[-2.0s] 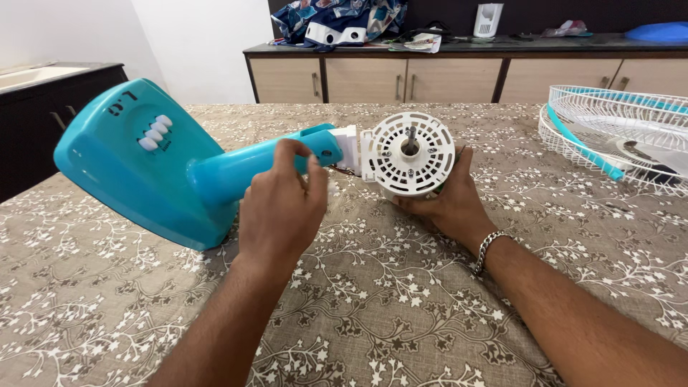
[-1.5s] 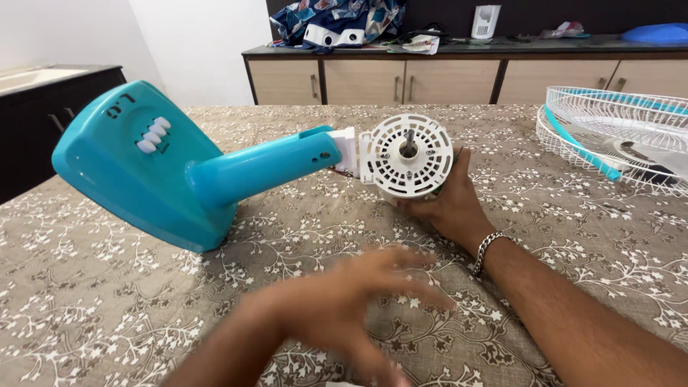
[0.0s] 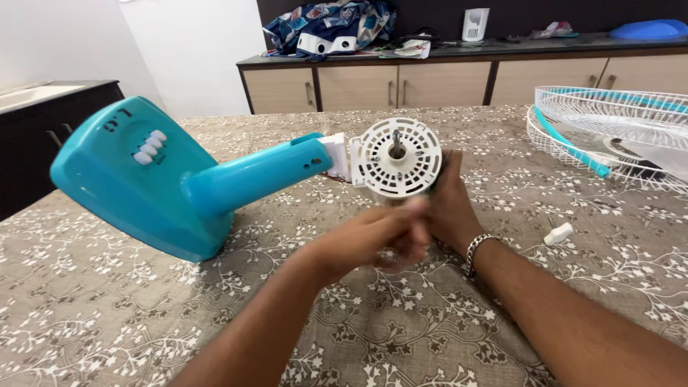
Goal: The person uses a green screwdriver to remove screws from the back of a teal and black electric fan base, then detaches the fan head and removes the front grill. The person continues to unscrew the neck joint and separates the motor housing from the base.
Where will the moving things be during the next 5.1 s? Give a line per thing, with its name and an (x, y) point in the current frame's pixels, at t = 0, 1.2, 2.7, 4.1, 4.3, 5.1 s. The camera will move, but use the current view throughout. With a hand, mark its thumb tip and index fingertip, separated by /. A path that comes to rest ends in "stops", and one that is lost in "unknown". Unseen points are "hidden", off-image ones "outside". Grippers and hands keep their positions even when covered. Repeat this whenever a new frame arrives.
teal fan base with neck: (172, 189) (172, 202) (171, 204) (169, 187) stops
white fan motor housing: (397, 160) (384, 151) stops
green screwdriver: hidden (384, 173) (346, 175) (337, 192) (345, 185) (340, 188)
left hand: (417, 200)/(421, 251) (302, 150)/(291, 148) (307, 154)/(296, 149) (307, 159)/(300, 155) stops
right hand: (398, 203)/(433, 160) (383, 149)/(363, 150) (344, 159)/(335, 167) (324, 177)/(321, 189) (337, 158)/(314, 179) (328, 168)/(316, 186)

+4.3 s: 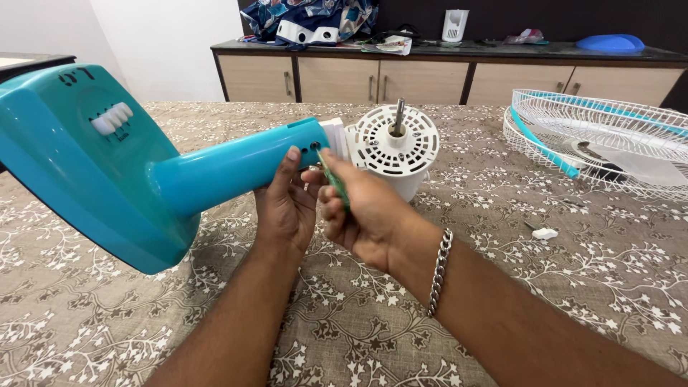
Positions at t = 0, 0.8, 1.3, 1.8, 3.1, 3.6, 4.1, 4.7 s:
teal fan base with neck: (131, 180) (130, 182) (128, 185) (128, 183) (136, 191) (136, 185) (138, 183) (136, 194)
green screwdriver: (334, 182) (324, 186) (325, 170) (341, 187) (305, 102) (294, 95) (299, 109) (306, 133)
left hand: (292, 151)/(285, 145) (293, 153)/(283, 147) (292, 152)/(286, 145) (300, 152)/(295, 144) (296, 154)/(285, 139) (303, 155)/(288, 137) (309, 154)/(294, 139) (293, 155)/(288, 142)
right hand: (326, 152)/(301, 175) (317, 163)/(303, 182) (320, 179)/(311, 177) (335, 162)/(314, 181) (273, 124)/(308, 88) (279, 134)/(317, 96) (271, 117)/(311, 99) (309, 163)/(322, 134)

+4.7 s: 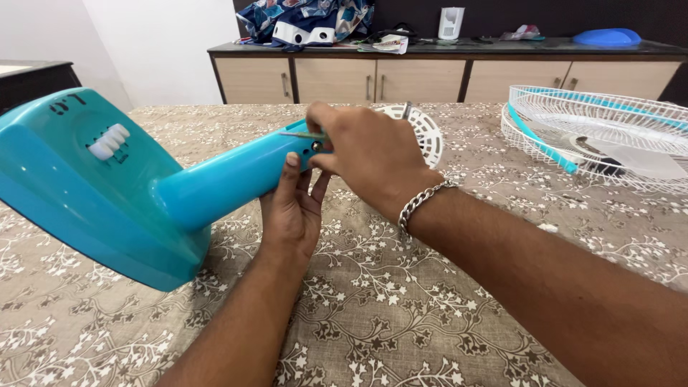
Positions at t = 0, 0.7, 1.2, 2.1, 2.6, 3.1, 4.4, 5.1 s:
teal fan base with neck: (135, 197) (133, 197) (130, 199) (140, 195) (152, 185) (168, 177) (155, 180) (205, 178)
white fan motor housing: (419, 138) (419, 138) (419, 138) (419, 138) (404, 163) (401, 165) (388, 179) (393, 161)
green screwdriver: (308, 135) (298, 141) (431, 166) (484, 229) stops
small metal bolt: (317, 146) hidden hidden hidden hidden hidden (518, 205) hidden
left hand: (293, 157)/(287, 143) (292, 157)/(287, 145) (291, 157)/(279, 145) (271, 155)/(284, 143) (272, 148)/(286, 145) (272, 152)/(270, 155) (236, 142)/(255, 141) (338, 151)/(325, 145)
right hand: (309, 164)/(322, 135) (305, 164)/(325, 143) (410, 192)/(418, 180) (395, 180)/(430, 66) (395, 133)/(397, 115) (383, 149)/(382, 124) (374, 173)/(377, 145) (368, 153)/(359, 130)

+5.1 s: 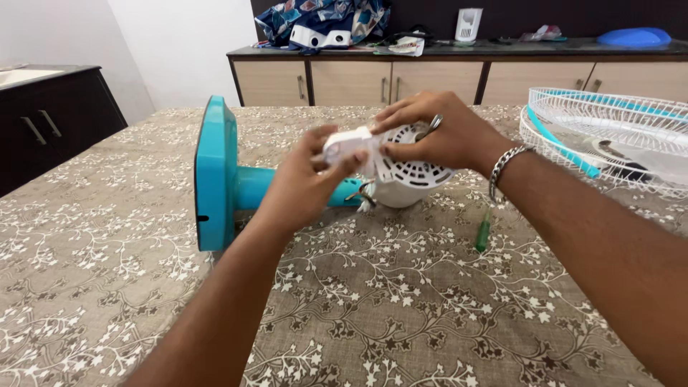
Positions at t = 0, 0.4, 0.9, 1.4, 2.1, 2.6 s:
left hand: (355, 153)/(341, 147) (353, 132)/(346, 150) (353, 117)/(340, 150) (360, 160)/(348, 130) (362, 130)/(345, 137) (363, 106)/(345, 131)
right hand: (384, 156)/(375, 133) (383, 152)/(385, 137) (381, 143)/(393, 142) (384, 141)/(377, 122) (388, 138)/(377, 121) (390, 132)/(381, 118)

